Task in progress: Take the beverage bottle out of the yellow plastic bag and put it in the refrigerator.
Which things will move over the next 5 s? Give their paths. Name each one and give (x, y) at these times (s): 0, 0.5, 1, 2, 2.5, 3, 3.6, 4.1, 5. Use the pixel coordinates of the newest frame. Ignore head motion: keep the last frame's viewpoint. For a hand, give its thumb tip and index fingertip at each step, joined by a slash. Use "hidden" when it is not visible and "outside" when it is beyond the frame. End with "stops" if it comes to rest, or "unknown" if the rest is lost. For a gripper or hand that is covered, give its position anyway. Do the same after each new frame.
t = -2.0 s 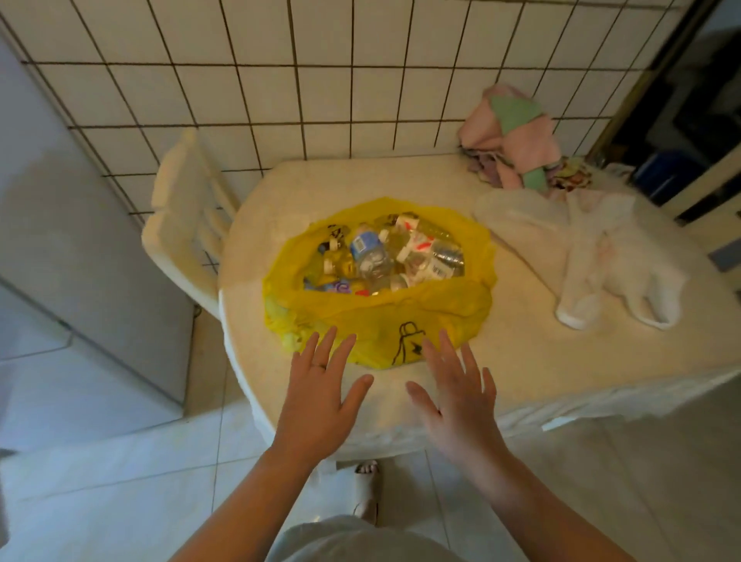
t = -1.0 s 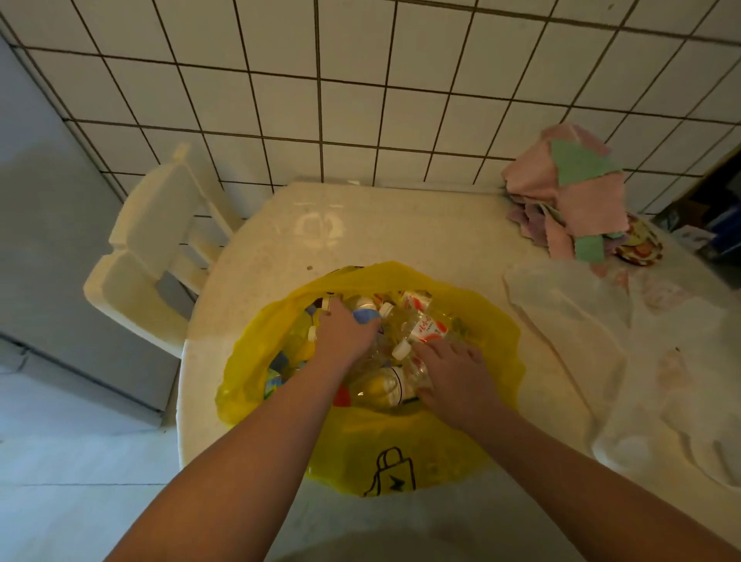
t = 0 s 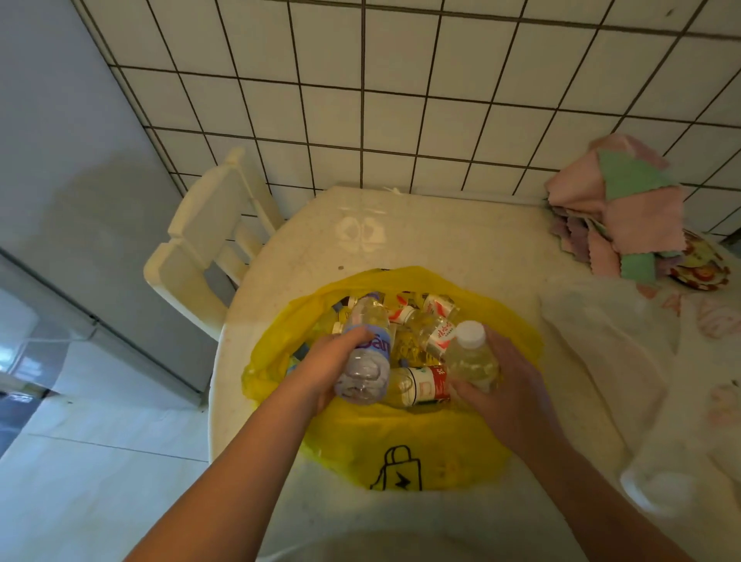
Ganten water bottle with purple cap: (366, 351) (333, 387) (267, 545) hidden hidden outside outside outside outside
clear bottle with white cap and white label: (469, 362) (466, 366) (385, 477) outside hidden outside outside outside outside
left hand: (374, 331)/(371, 346) (345, 403)/(334, 371) outside/(264, 504) unknown
right hand: (448, 383)/(471, 325) (488, 351)/(488, 319) (373, 458)/(368, 399) unknown

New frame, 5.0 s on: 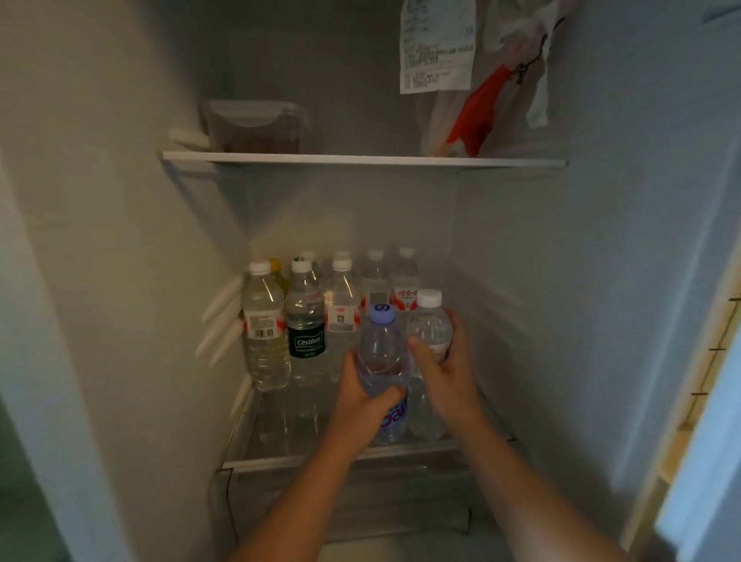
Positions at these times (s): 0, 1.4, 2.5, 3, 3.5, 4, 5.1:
Ganten water bottle with purple cap: (382, 373) (384, 336) (380, 330) (380, 330) (380, 330) (380, 330) hidden
clear bottle with white cap and white label: (428, 362) (423, 326) (417, 319) (417, 319) (417, 319) (417, 319) hidden
left hand: (404, 388)/(382, 347) (384, 387)/(372, 388) (369, 396)/(360, 401) outside/(298, 510) outside unknown
right hand: (415, 340)/(430, 310) (411, 382)/(426, 363) (400, 407)/(416, 363) outside/(386, 501) outside outside unknown

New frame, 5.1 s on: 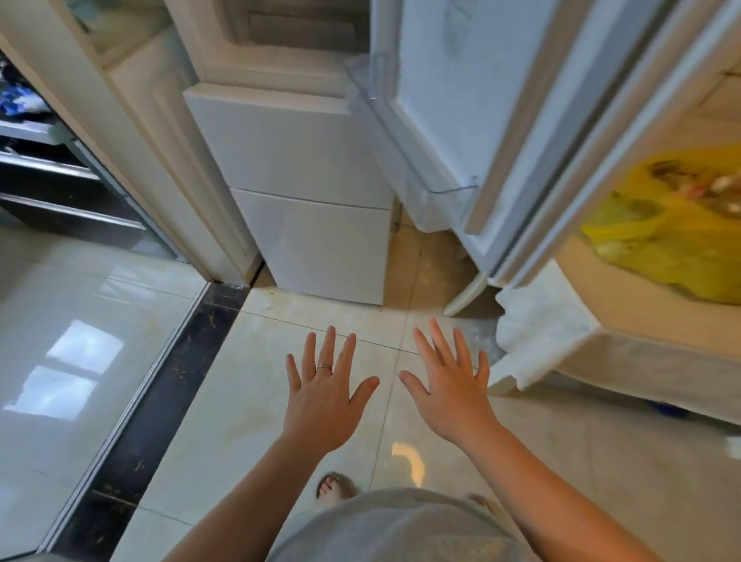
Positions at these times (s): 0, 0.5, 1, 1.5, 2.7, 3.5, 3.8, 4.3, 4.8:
left hand: (374, 374)/(349, 329) (661, 409)/(609, 353) outside/(738, 294) outside (723, 234)/(689, 229) outside outside outside outside
right hand: (402, 365)/(418, 324) (687, 402)/(698, 362) outside outside outside outside outside outside outside

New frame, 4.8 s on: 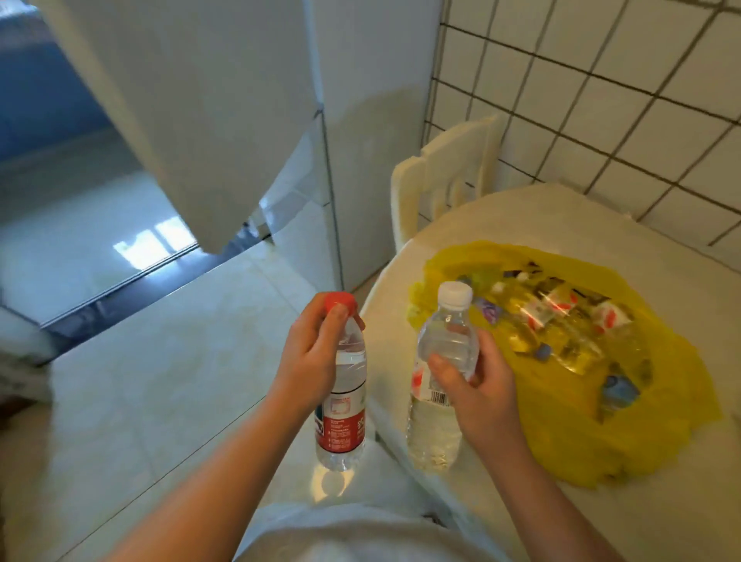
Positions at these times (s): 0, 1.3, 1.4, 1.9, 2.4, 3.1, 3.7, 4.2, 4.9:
water bottle with red cap and red label: (340, 385) outside outside outside (73, 74) outside outside outside outside
white-capped bottle with red and white label: (441, 377) outside outside (39, 153) (128, 89) outside outside outside outside
left hand: (344, 303)/(360, 311) outside outside outside (62, 31)/(81, 43) outside outside outside outside
right hand: (429, 359)/(442, 328) outside outside (16, 144)/(40, 130) (108, 72)/(130, 65) outside outside outside outside

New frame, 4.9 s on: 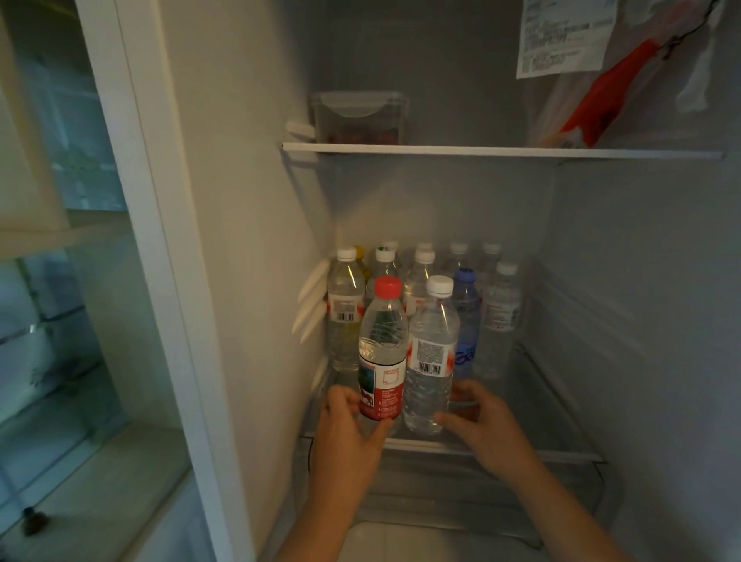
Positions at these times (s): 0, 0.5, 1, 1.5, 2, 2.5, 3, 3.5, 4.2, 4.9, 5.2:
water bottle with red cap and red label: (382, 353) (345, 334) (344, 324) (342, 322) (342, 322) (342, 322) (342, 322) hidden hidden hidden hidden
white-capped bottle with red and white label: (431, 356) (389, 336) (386, 329) (385, 325) (385, 325) (385, 325) (385, 325) hidden hidden hidden hidden
left hand: (395, 422)/(364, 400) (352, 395)/(345, 389) (352, 390)/(345, 376) (380, 480)/(367, 431) outside/(353, 555) outside unknown
right hand: (433, 418)/(439, 391) (387, 386)/(400, 368) (384, 375)/(403, 352) (409, 459)/(423, 414) outside/(439, 540) outside unknown

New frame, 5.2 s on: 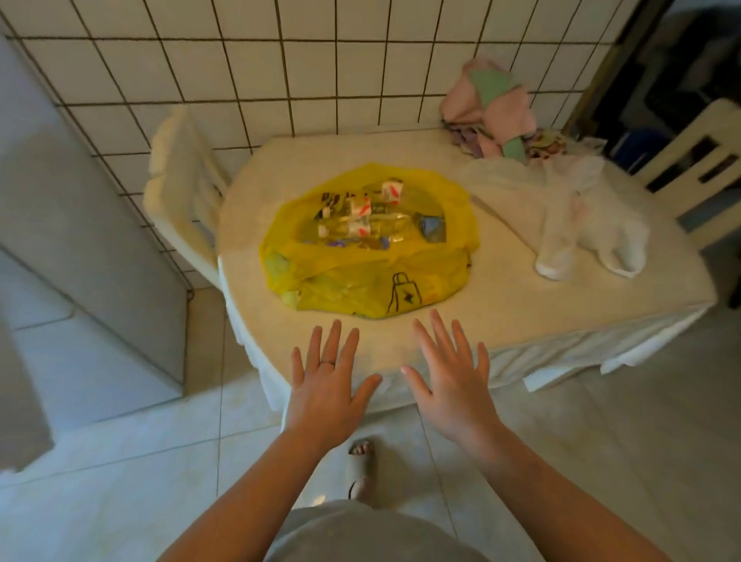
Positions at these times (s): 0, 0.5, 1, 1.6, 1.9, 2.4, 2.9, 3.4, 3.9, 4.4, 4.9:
Ganten water bottle with purple cap: hidden hidden (382, 187) (382, 187) (375, 208) (370, 194) (386, 112) (455, 157) (464, 353) hidden hidden
slim clear bottle with blue cap: (432, 229) (432, 229) (432, 229) (432, 229) (432, 229) (401, 241) (416, 216) (398, 224) (376, 340) outside outside
yellow plastic bag: (368, 243) (368, 243) (379, 241) (384, 243) (384, 243) (384, 243) (384, 243) (384, 243) (384, 243) (384, 243) hidden
left hand: (378, 372)/(353, 324) (382, 290)/(362, 243) (351, 292)/(350, 288) (340, 269)/(346, 243) (335, 282)/(347, 248) (345, 278)/(347, 240) (355, 212)/(330, 194) (335, 230)/(332, 240) (298, 411)/(336, 389) outside unknown
right hand: (403, 362)/(415, 320) (408, 288)/(408, 240) (398, 264)/(391, 267) (395, 267)/(375, 246) (398, 276)/(372, 255) (400, 249)/(388, 223) (424, 178)/(440, 159) (443, 193)/(427, 202) (441, 329)/(395, 354) outside outside

